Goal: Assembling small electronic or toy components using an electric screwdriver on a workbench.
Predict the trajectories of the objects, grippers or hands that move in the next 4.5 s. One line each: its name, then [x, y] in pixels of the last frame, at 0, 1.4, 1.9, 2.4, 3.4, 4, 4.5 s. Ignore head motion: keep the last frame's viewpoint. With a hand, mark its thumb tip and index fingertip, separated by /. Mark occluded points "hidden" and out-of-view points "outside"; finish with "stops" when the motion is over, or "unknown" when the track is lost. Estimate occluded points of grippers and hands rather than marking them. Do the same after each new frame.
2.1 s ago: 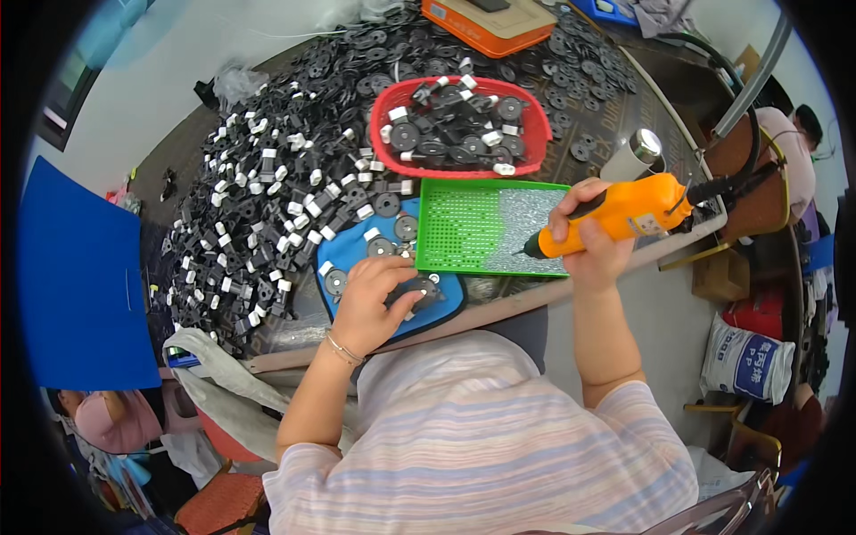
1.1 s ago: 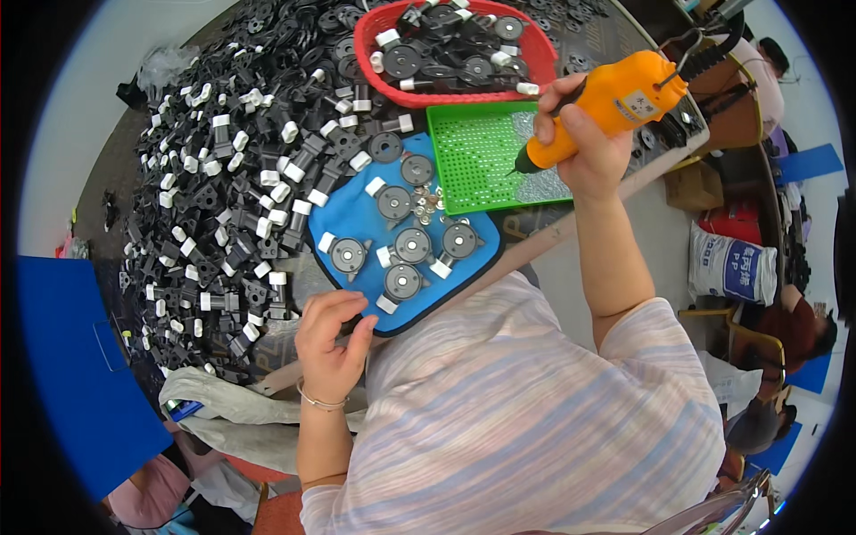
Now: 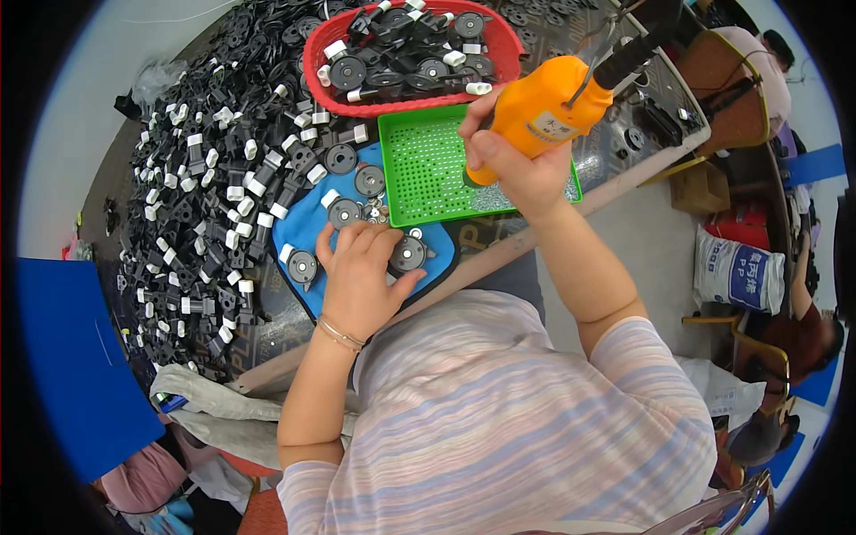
orange electric screwdriver: [540, 115] [492, 195] [553, 128] [524, 121] [557, 126] [458, 191] [489, 167]
right hand: [476, 136]/[482, 99] [403, 258]/[406, 221] [478, 195]/[451, 142] [457, 156]/[459, 120] [492, 158]/[479, 117] [379, 270]/[379, 228] [415, 239]/[403, 194]

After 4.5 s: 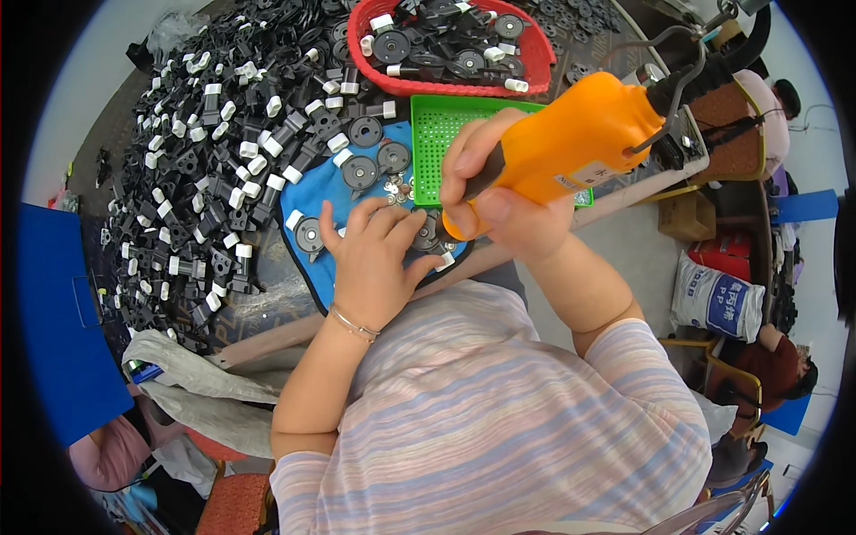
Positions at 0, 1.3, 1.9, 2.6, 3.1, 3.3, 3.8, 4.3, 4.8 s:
orange electric screwdriver: [556, 147] [581, 169] [501, 173] [644, 132] [628, 146] [614, 133] [563, 122] [557, 120] [531, 159]
black pulley assembly with white tip: [425, 234] [424, 232] [416, 239] [426, 216] [458, 27] stops
black pulley assembly with white tip: hidden hidden hidden hidden [370, 226] [372, 224] [408, 244] [423, 237] [420, 239]
left hand: [435, 260]/[420, 225] [431, 251]/[416, 248] [429, 246]/[415, 222] [437, 233]/[417, 187] [369, 205]/[354, 172] [375, 244]/[357, 205] [412, 264]/[402, 226] [431, 264]/[414, 222] [429, 258]/[417, 223]
right hand: [479, 203]/[464, 160] [506, 219]/[484, 166] [419, 239]/[419, 198] [659, 166]/[612, 122] [618, 179]/[585, 136] [577, 152]/[563, 112] [501, 137]/[507, 104] [496, 134]/[502, 105] [425, 218]/[428, 168]

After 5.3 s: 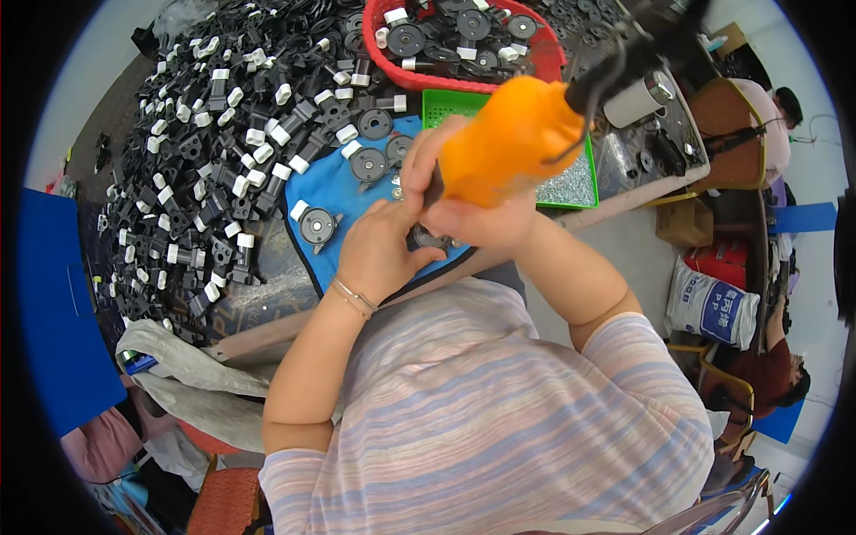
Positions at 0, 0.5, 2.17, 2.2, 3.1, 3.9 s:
orange electric screwdriver: [506, 144] [549, 110] [603, 176] [619, 179] [592, 114] [556, 93]
black pulley assembly with white tip: [427, 237] [431, 232] [431, 231] [431, 231] [428, 4] [428, 4]
black pulley assembly with white tip: [368, 165] [368, 165] [368, 165] [368, 165] [366, 169] [419, 234]
left hand: [439, 258]/[426, 225] [437, 257]/[421, 218] [436, 254]/[422, 220] [437, 253]/[423, 220] [366, 193]/[365, 153] [422, 253]/[416, 206]
right hand: [425, 217]/[417, 170] [484, 133]/[482, 100] [544, 253]/[498, 191] [588, 255]/[536, 193] [533, 128]/[537, 90] [499, 100]/[507, 74]

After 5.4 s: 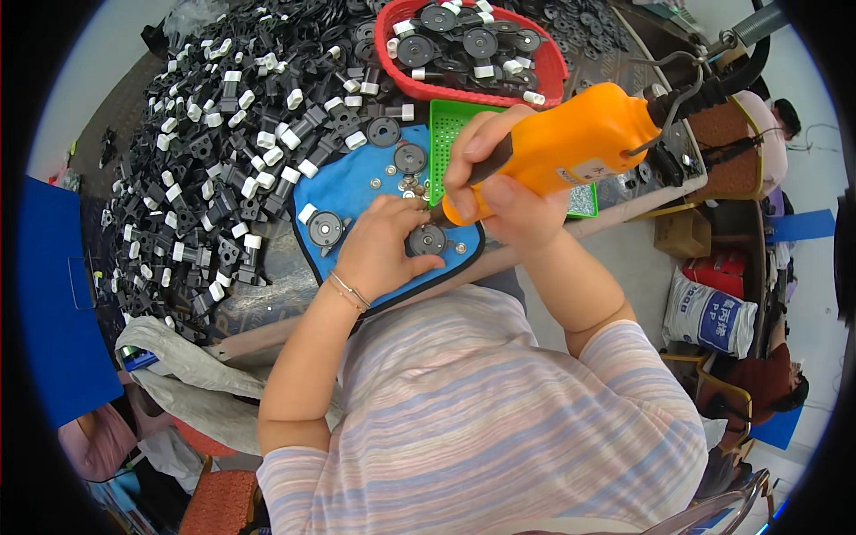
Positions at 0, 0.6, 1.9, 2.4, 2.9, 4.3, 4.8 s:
orange electric screwdriver: [556, 150] [585, 160] [477, 152] [568, 127] [557, 126] [643, 158] [619, 156]
left hand: [433, 263]/[428, 219] [426, 242]/[421, 231] [433, 264]/[426, 220] [448, 260]/[417, 225] [435, 267]/[429, 222] [442, 260]/[439, 221] [399, 203]/[394, 140]
right hand: [482, 188]/[472, 146] [528, 192]/[506, 146] [423, 228]/[409, 184] [510, 142]/[508, 111] [499, 143]/[499, 115] [641, 225]/[597, 171] [609, 194]/[575, 152]

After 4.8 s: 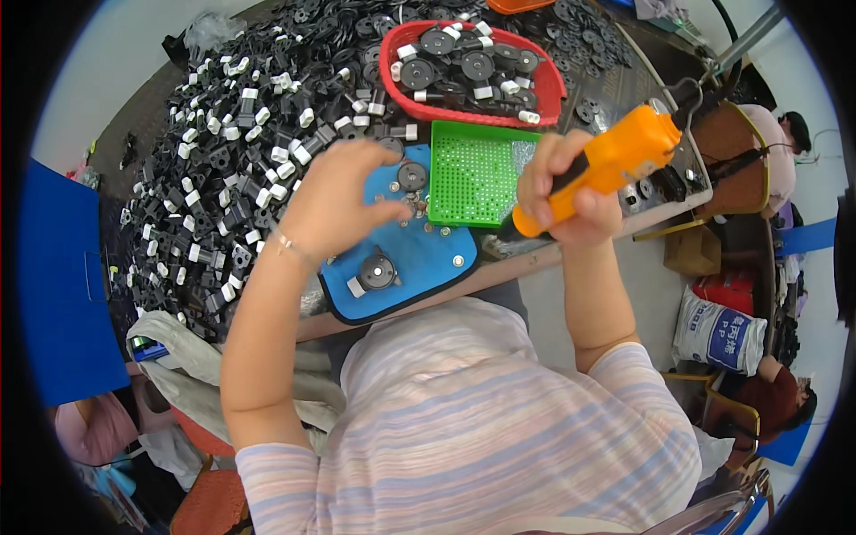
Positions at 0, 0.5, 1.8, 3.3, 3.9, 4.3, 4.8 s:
orange electric screwdriver: [599, 169] [583, 154] [560, 159] [530, 186] [530, 189] [521, 188] [496, 195]
black pulley assembly with white tip: [376, 272] [388, 267] [428, 246] [427, 244] [425, 246] stops
left hand: [400, 217]/[396, 158] [398, 282]/[389, 245] [437, 270]/[418, 235] [422, 257]/[418, 248] [429, 262]/[423, 244] [439, 270]/[424, 226] [438, 265]/[428, 232]
right hand: [589, 206]/[558, 166] [548, 173]/[532, 132] [494, 185]/[482, 146] [465, 223]/[459, 181] [464, 225]/[457, 184] [440, 230]/[445, 185] [416, 241]/[420, 206]

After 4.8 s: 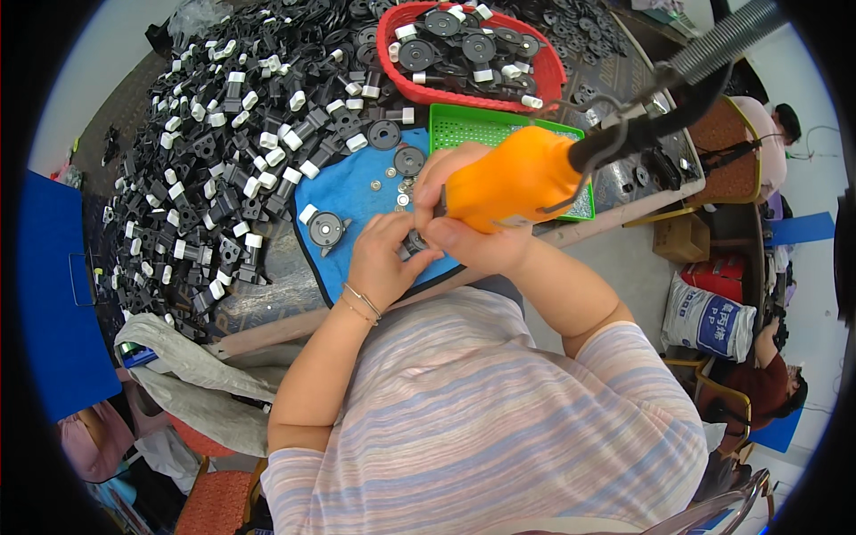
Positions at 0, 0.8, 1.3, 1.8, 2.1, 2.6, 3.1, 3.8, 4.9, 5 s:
orange electric screwdriver: [508, 182] [592, 136] [540, 129] [528, 126] [526, 123] [520, 117] [562, 170] [588, 173] [602, 152] [609, 146]
left hand: [435, 254]/[424, 220] [435, 256]/[423, 217] [437, 257]/[422, 219] [437, 257]/[422, 219] [437, 256]/[423, 219] [437, 256]/[423, 219] [436, 257]/[424, 217] [435, 255]/[424, 217] [337, 252]/[323, 209] [341, 253]/[327, 210]
right hand: [423, 231]/[427, 193] [531, 164]/[519, 122] [482, 150]/[480, 120] [466, 148]/[468, 119] [463, 146]/[467, 118] [462, 141]/[465, 112] [497, 210]/[485, 166] [558, 252]/[517, 202] [591, 188]/[559, 143] [583, 171]/[561, 123]

